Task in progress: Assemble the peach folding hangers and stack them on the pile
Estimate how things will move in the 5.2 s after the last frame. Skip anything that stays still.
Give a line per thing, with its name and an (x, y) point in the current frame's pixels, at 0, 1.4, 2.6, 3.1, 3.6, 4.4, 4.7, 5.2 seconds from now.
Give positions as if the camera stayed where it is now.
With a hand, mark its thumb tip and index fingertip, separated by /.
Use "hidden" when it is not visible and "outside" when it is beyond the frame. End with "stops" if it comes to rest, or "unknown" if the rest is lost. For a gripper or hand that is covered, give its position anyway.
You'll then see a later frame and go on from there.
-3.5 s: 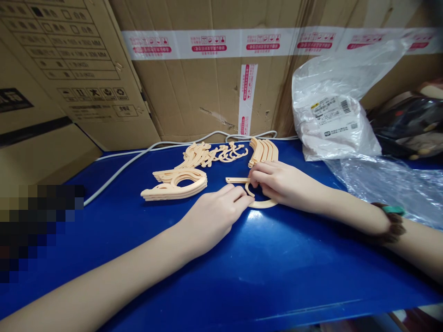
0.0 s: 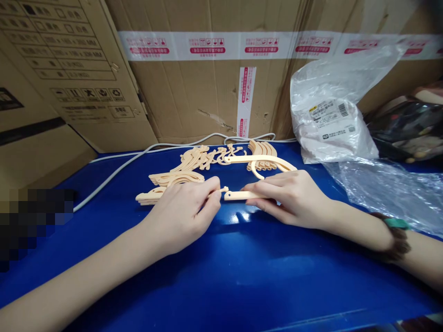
peach folding hanger: (258, 176) (253, 184) (255, 184) (254, 184) (251, 180) (249, 185) (252, 194) (255, 193)
small peach hanger clip: (221, 191) hidden (223, 202) hidden hidden (218, 203) (229, 223) (233, 183)
left hand: (220, 191)/(208, 208) (230, 202)/(211, 205) (227, 204)/(215, 206) (227, 204)/(215, 208) (225, 202)/(213, 208) (224, 202)/(211, 207) (229, 228)/(220, 229) (225, 221)/(235, 220)
right hand: (251, 202)/(244, 194) (248, 207)/(248, 205) (249, 209)/(240, 203) (248, 209)/(239, 204) (246, 208)/(245, 199) (253, 180)/(250, 184) (251, 184)/(250, 187) (254, 180)/(254, 182)

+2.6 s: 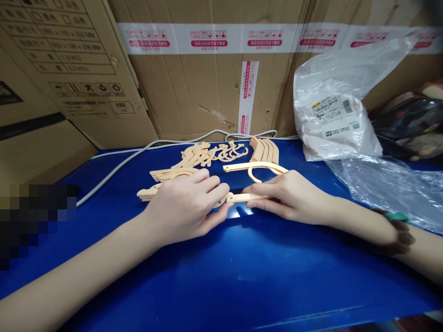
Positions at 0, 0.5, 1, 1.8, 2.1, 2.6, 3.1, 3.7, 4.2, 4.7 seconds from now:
peach folding hanger: (258, 180) (257, 180) (254, 177) (251, 181) (254, 191) (257, 189) (260, 186) (261, 184) (260, 184) (256, 202)
small peach hanger clip: (225, 198) hidden hidden (220, 199) (231, 219) (235, 179) (242, 186) (247, 191) (248, 202) (242, 207)
left hand: (228, 200)/(216, 202) (229, 200)/(216, 204) (227, 198)/(214, 204) (226, 197)/(213, 203) (231, 224)/(222, 225) (227, 217)/(236, 216) (220, 202)/(234, 204) (233, 208)/(234, 204) (230, 206)/(233, 205) (227, 205)/(235, 204)
right hand: (251, 205)/(241, 199) (250, 206)/(241, 200) (248, 204)/(247, 196) (255, 176)/(252, 181) (253, 181)/(252, 184) (256, 177)/(256, 179) (262, 170)/(259, 170) (262, 171)/(260, 173) (261, 174)/(259, 176) (253, 199)/(255, 200)

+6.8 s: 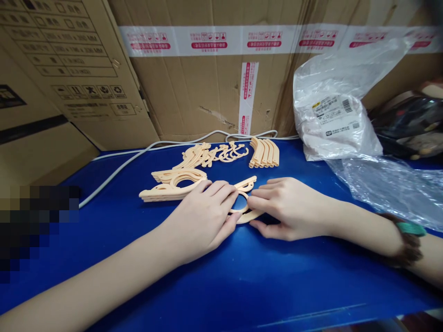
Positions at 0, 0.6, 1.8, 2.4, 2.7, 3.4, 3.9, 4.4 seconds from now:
peach folding hanger: (240, 203) (239, 194) (238, 197) (237, 196) (237, 196) (242, 198) (242, 196) (239, 191)
small peach hanger clip: hidden hidden hidden (194, 152) (199, 149) (253, 172) (267, 180) (271, 189)
left hand: (242, 212)/(240, 196) (244, 215)/(236, 197) (246, 225)/(240, 195) (245, 223)/(240, 196) (245, 223)/(240, 195) (244, 218)/(246, 200) (246, 212)/(242, 213) (241, 203)/(240, 207)
right hand: (251, 223)/(257, 215) (246, 213)/(253, 211) (214, 153)/(210, 151) (189, 156)/(197, 145) (201, 149)/(201, 144) (260, 171)/(256, 175) (267, 186)/(284, 194) (272, 192)/(291, 205)

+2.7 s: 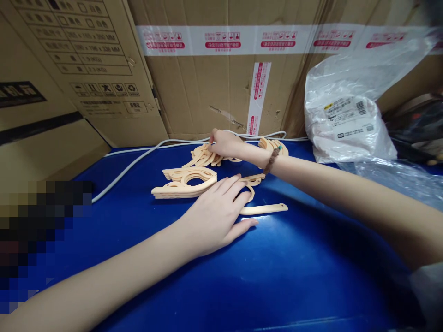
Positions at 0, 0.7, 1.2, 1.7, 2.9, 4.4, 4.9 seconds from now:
small peach hanger clip: (209, 148) (266, 171) (280, 181) (284, 190) (287, 191) stops
left hand: (258, 222)/(252, 195) (258, 218)/(259, 200) (260, 212)/(255, 212) (256, 202)/(254, 207) (254, 204)/(257, 207) stops
right hand: (211, 148)/(211, 143) (274, 171)/(269, 175) (280, 186)/(297, 195) (286, 193)/(305, 207) (281, 199)/(292, 207) (280, 200)/(290, 213) (280, 200)/(296, 208)

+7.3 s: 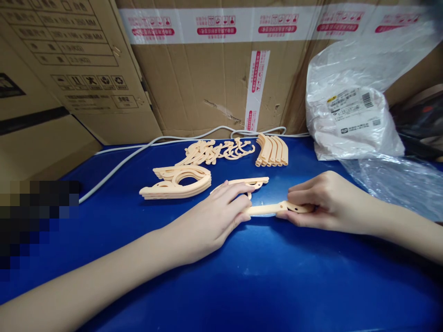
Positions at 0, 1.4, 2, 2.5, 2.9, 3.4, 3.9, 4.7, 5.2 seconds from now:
peach folding hanger: (250, 198) (248, 204) (248, 205) (248, 203) (247, 202) (249, 197) (251, 199) (254, 197) (265, 191)
small peach hanger clip: (256, 184) (246, 170) (246, 169) (246, 169) (246, 170) (247, 175) (247, 176) (242, 178) (246, 190)
small peach hanger clip: (298, 207) (307, 231) (302, 226) (274, 223) (278, 222) (265, 201) (267, 196) (262, 185) (255, 177)
left hand: (248, 216)/(256, 215) (261, 235)/(253, 198) (259, 234)/(251, 200) (260, 232)/(249, 196) (258, 230)/(250, 194) (255, 224)/(249, 190) (255, 224)/(251, 187) (230, 200)/(252, 185) (236, 212)/(261, 198)
right hand: (281, 214)/(312, 219) (285, 275)/(309, 242) (279, 223)/(299, 215) (272, 258)/(281, 232) (277, 234)/(271, 227) (285, 205)/(267, 210) (273, 203)/(262, 188) (270, 209)/(260, 166) (272, 211)/(257, 174)

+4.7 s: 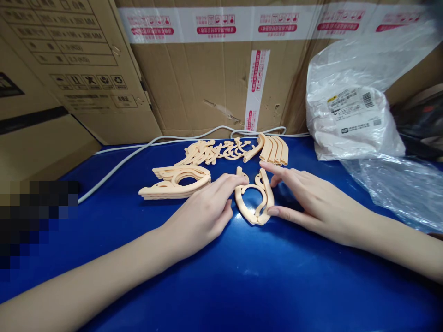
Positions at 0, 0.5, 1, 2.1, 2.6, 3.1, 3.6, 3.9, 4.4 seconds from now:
peach folding hanger: (253, 197) (265, 192) (267, 200) (265, 200) (265, 200) (248, 168) (176, 168) (175, 171) (175, 174)
small peach hanger clip: (242, 179) (246, 191) (251, 203) (247, 212) (237, 197) (225, 181) (160, 175) (158, 177) (159, 180)
small peach hanger clip: (262, 185) (255, 177) (253, 189) (244, 190) (234, 177) (222, 161) (160, 163) (159, 165) (161, 168)
left hand: (229, 200)/(252, 185) (235, 212)/(261, 199) (248, 218)/(254, 192) (255, 228)/(255, 180) unknown
right hand: (270, 210)/(260, 166) (272, 212)/(257, 174) (270, 220)/(262, 170) (274, 190)/(276, 201) (274, 191)/(283, 204) (294, 163)/(275, 185) (269, 204)/(258, 191) stops

